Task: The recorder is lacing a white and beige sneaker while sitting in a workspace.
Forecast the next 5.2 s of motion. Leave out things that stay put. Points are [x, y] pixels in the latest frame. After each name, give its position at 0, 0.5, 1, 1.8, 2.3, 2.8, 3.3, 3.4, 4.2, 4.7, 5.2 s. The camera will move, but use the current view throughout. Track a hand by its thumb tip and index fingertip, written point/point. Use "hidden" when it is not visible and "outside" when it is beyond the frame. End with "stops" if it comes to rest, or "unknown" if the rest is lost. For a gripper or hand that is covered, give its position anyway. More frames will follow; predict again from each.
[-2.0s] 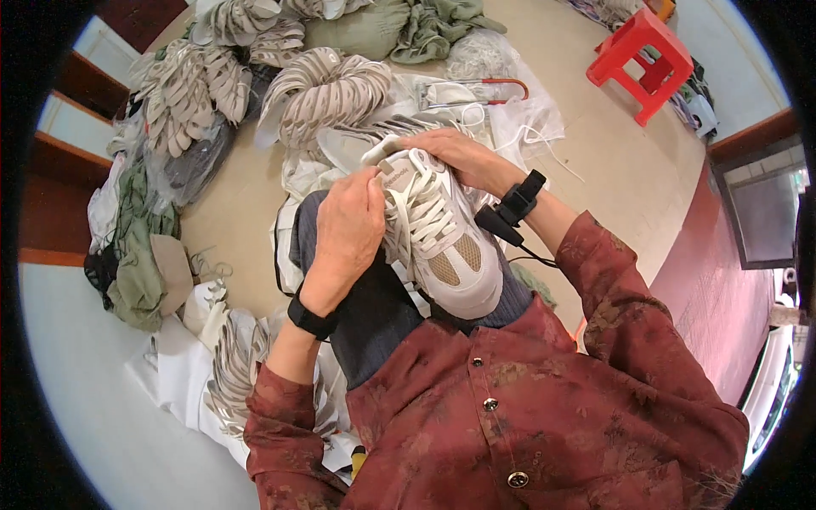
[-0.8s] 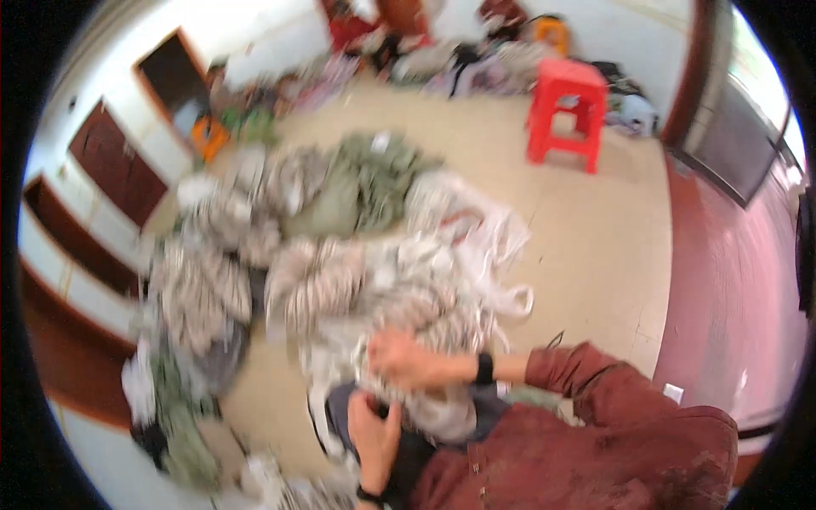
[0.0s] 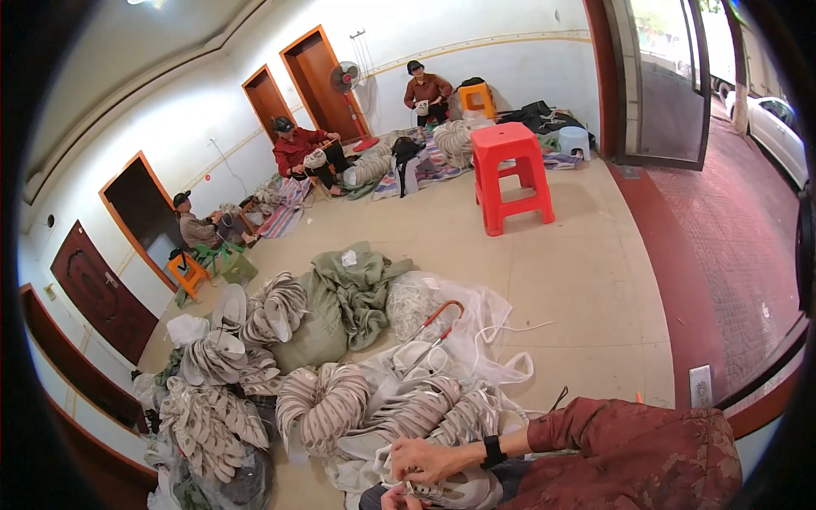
white shoelace: [413, 487] [414, 494] [408, 493] hidden hidden hidden hidden hidden [341, 442] [410, 354] hidden
left hand: [409, 490]/[403, 491] [415, 497]/[412, 488] [402, 504]/[402, 495] outside [424, 474]/[415, 471] [413, 458]/[404, 456] [395, 454]/[387, 451] [393, 455]/[385, 451] outside [377, 464]/[372, 456] [382, 466]/[371, 456]
right hand: [409, 478]/[405, 477] [410, 484]/[403, 482] [407, 486]/[399, 483] [395, 488]/[395, 484] [402, 485]/[398, 474] [395, 485]/[391, 475] [392, 486]/[386, 478] [392, 484]/[387, 477] [390, 444]/[388, 443] [416, 356]/[413, 351] [429, 413]/[421, 404]

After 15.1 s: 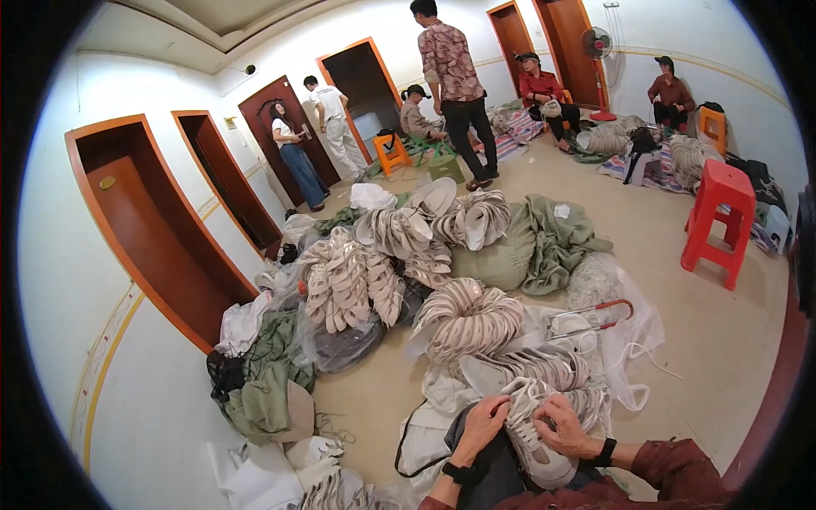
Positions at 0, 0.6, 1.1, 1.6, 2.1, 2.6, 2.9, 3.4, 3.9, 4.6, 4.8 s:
white and beige sneaker: [537, 436] [537, 437] [538, 442] [541, 430] [541, 434] [541, 437] [541, 444] [543, 443] [548, 423] [543, 428] [540, 431]
white shoelace: [525, 419] [525, 421] [526, 426] [528, 415] [529, 419] [508, 414] [509, 419] [507, 413] [502, 442] [498, 403] [497, 411]
left hand: [506, 404]/[507, 397] [505, 404]/[505, 396] [506, 409]/[508, 403] [499, 399]/[502, 392] [494, 422]/[496, 411] [492, 423]/[492, 412] [497, 431]/[496, 420] [499, 422]/[498, 413] [504, 414]/[509, 427] [310, 377]/[319, 376] [329, 378]/[334, 371]
right hand: [538, 423]/[539, 419] [537, 423]/[540, 418] [539, 428]/[543, 422] [557, 406]/[554, 402] [547, 402]/[541, 397] [516, 415]/[518, 409] [510, 433]/[516, 429] [498, 448]/[488, 441] [504, 499]/[488, 497] [562, 374]/[555, 373] [559, 392]/[552, 389]

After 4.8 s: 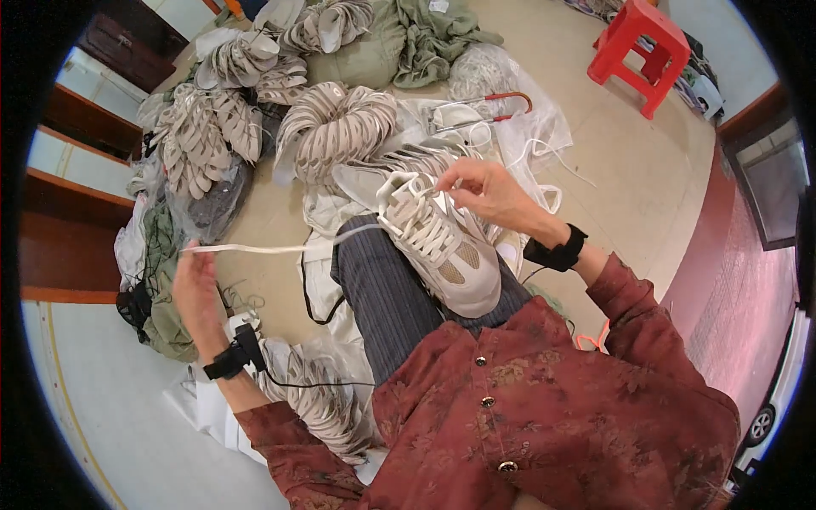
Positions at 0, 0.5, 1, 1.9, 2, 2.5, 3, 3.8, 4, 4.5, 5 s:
white shoelace: [379, 227] [402, 236] [404, 219] [407, 222] [408, 225] [428, 212] [423, 225] [412, 214] [401, 207] [398, 197] [408, 209]
left hand: [185, 255]/[189, 243] [359, 255]/[372, 258] [364, 239]/[374, 235] [359, 243]/[369, 242] [358, 245]/[369, 243] [359, 235]/[370, 233] [366, 238]/[375, 231] [367, 212]/[373, 220] [365, 192]/[367, 208] [361, 229]/[366, 221] [365, 244]/[371, 243]
right hand: [456, 193]/[446, 189] [421, 222]/[421, 211] [415, 211]/[423, 202] [433, 239]/[444, 226] [440, 238]/[451, 229] [530, 187]/[529, 181] [445, 190]/[440, 179] [440, 201]/[426, 189] [425, 246]/[407, 230] [396, 244]/[391, 236] [389, 269]/[387, 272]

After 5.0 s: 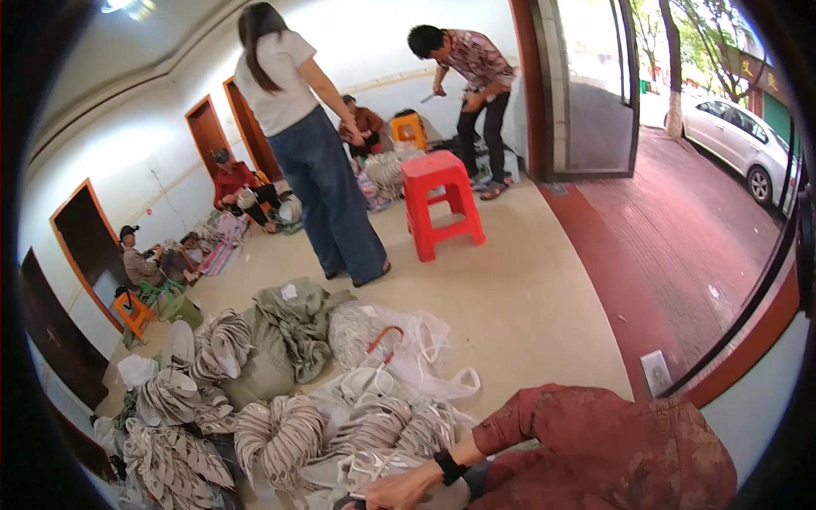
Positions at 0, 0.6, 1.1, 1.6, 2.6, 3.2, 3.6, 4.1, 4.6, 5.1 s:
white shoelace: [366, 476] [382, 487] [381, 483] [365, 490] [368, 490] stops
left hand: outside/[361, 509] outside outside outside outside stops
right hand: outside outside outside [373, 482]/[362, 475] [371, 481]/[359, 478] [374, 483]/[368, 477] [378, 483]/[370, 477] [380, 481]/[373, 476] [379, 480]/[370, 477] [391, 481]/[384, 478]

